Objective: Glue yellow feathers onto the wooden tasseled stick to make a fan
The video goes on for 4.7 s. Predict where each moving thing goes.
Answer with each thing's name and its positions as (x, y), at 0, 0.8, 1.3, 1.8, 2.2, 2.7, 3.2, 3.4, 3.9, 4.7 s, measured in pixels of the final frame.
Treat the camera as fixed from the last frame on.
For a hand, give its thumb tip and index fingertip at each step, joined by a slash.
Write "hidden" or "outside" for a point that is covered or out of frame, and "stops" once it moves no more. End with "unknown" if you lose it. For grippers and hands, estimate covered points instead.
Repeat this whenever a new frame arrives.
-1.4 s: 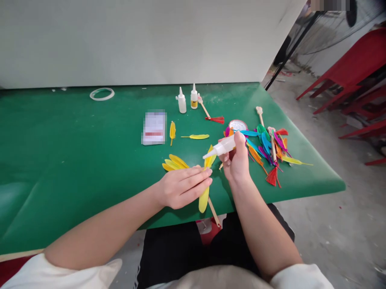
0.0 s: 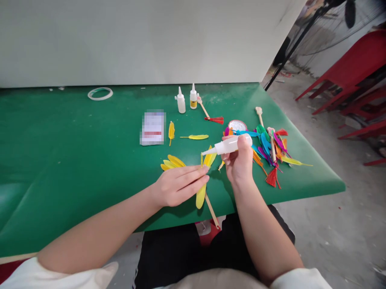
white glue bottle: (228, 145) (237, 133) (227, 128) (223, 132) (217, 139) (219, 137) stops
broad pale yellow feather: (201, 192) (199, 195) (201, 141) (203, 148) (203, 151) (203, 151) (202, 150) (202, 151) (205, 153) (204, 154)
left hand: (200, 184)/(208, 180) (198, 184)/(209, 180) (206, 143)/(201, 145) (206, 152)/(204, 151) (206, 155)/(202, 155) (206, 155)/(201, 155) (205, 153)/(201, 154) (205, 154)/(203, 155) (208, 156)/(205, 156) (206, 157)/(205, 144)
right hand: (243, 135)/(225, 141) (244, 131)/(238, 131) (220, 133)/(228, 126) (217, 139)/(224, 131) (215, 141)/(219, 136) (216, 140)/(221, 134) (224, 140)/(224, 134) (216, 162)/(213, 157) (200, 181)/(200, 170) (200, 181)/(198, 173)

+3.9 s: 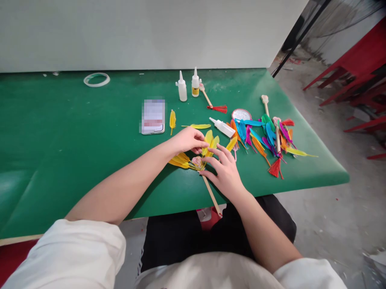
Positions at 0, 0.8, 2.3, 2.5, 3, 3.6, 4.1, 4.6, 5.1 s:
left hand: (210, 146)/(207, 146) (208, 147)/(208, 133) (207, 147)/(210, 131) (207, 147)/(210, 132) (208, 137)/(209, 128) (209, 141)/(211, 127) (206, 140)/(209, 129) (208, 142)/(210, 131) (209, 143)/(210, 130)

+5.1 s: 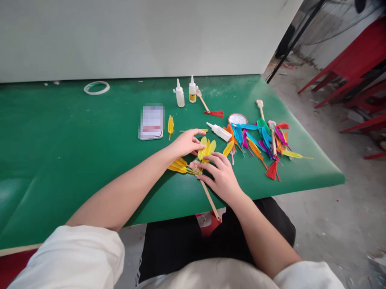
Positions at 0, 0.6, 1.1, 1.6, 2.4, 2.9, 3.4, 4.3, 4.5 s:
left hand: (206, 147)/(207, 135) (207, 149)/(208, 135) (207, 149)/(209, 137) (202, 137)/(205, 130) (209, 143)/(210, 133) (207, 141)/(208, 132) stops

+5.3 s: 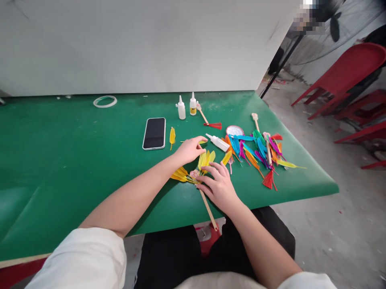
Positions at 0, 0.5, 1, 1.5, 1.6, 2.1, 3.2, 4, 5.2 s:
white glue bottle: (219, 143) (219, 142) (224, 133) (233, 127) (236, 125) (234, 125) (254, 124) (250, 125) (245, 151)
golden yellow feather: (173, 136) (173, 136) (173, 136) (173, 136) (173, 136) (173, 136) hidden (178, 135) (227, 213)
slender pale yellow feather: (200, 142) (198, 142) (196, 137) (194, 138) (194, 139) (197, 143) (193, 135) (191, 141) (191, 141)
left hand: (206, 151)/(208, 142) (192, 142)/(192, 139) (191, 144)/(193, 138) (190, 146)/(190, 139) (189, 145)/(188, 141) (186, 140)/(187, 140) (186, 134)/(188, 125) (175, 134)/(175, 122) (224, 217)/(228, 214)
right hand: (198, 184)/(196, 180) (217, 143)/(222, 140) (223, 140)/(224, 130) (227, 138)/(228, 127) (230, 136)/(232, 126) (231, 134)/(232, 127) (245, 132)/(251, 127) (239, 134)/(248, 125) (253, 150)/(241, 147)

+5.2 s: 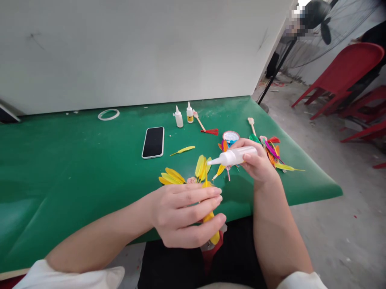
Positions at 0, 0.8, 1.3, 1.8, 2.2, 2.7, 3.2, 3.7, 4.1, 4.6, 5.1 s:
white glue bottle: (235, 157) (235, 158) (253, 151) (247, 155) (250, 157) (244, 148) (244, 157) (248, 156) (239, 148) (232, 139) (210, 149)
golden yellow feather: (210, 218) (211, 219) (213, 222) (213, 222) (213, 222) (214, 224) (213, 223) (213, 223) (214, 227) (212, 224) (187, 152)
left hand: (214, 223)/(218, 220) (216, 225)/(218, 220) (217, 227)/(221, 223) (217, 228)/(222, 223) (218, 229)/(222, 224) (217, 230)/(222, 224) (219, 229)/(221, 225) (218, 230)/(222, 224) (217, 236)/(223, 228) (212, 229)/(220, 225) (192, 147)/(190, 149)
right hand: (241, 156)/(232, 152) (241, 152)/(232, 154) (276, 135)/(252, 143) (251, 143)/(242, 150) (259, 142)/(245, 149) (255, 135)/(244, 144) (257, 135)/(241, 146) (256, 143)/(244, 151) (244, 135)/(241, 144) (236, 134)/(236, 138) (211, 153)/(211, 146)

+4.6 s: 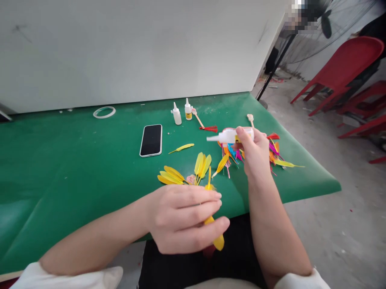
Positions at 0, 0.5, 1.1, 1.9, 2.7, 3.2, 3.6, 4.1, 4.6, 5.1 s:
white glue bottle: (232, 136) (210, 146) stops
golden yellow feather: (213, 223) (187, 150) (191, 160) (189, 161) (194, 161) stops
left hand: (213, 229)/(221, 224) (191, 144)/(189, 146) (193, 159)/(194, 149) (193, 160)/(193, 148) (197, 161)/(197, 150) (195, 156)/(197, 148) (197, 158)/(198, 148) (195, 159)/(194, 154) (194, 158)/(194, 153) (197, 159)/(198, 149)
right hand: (236, 130)/(236, 134) (210, 150)/(211, 143) (209, 151)/(212, 142) (194, 191)/(196, 173) (194, 191)/(192, 179) stops

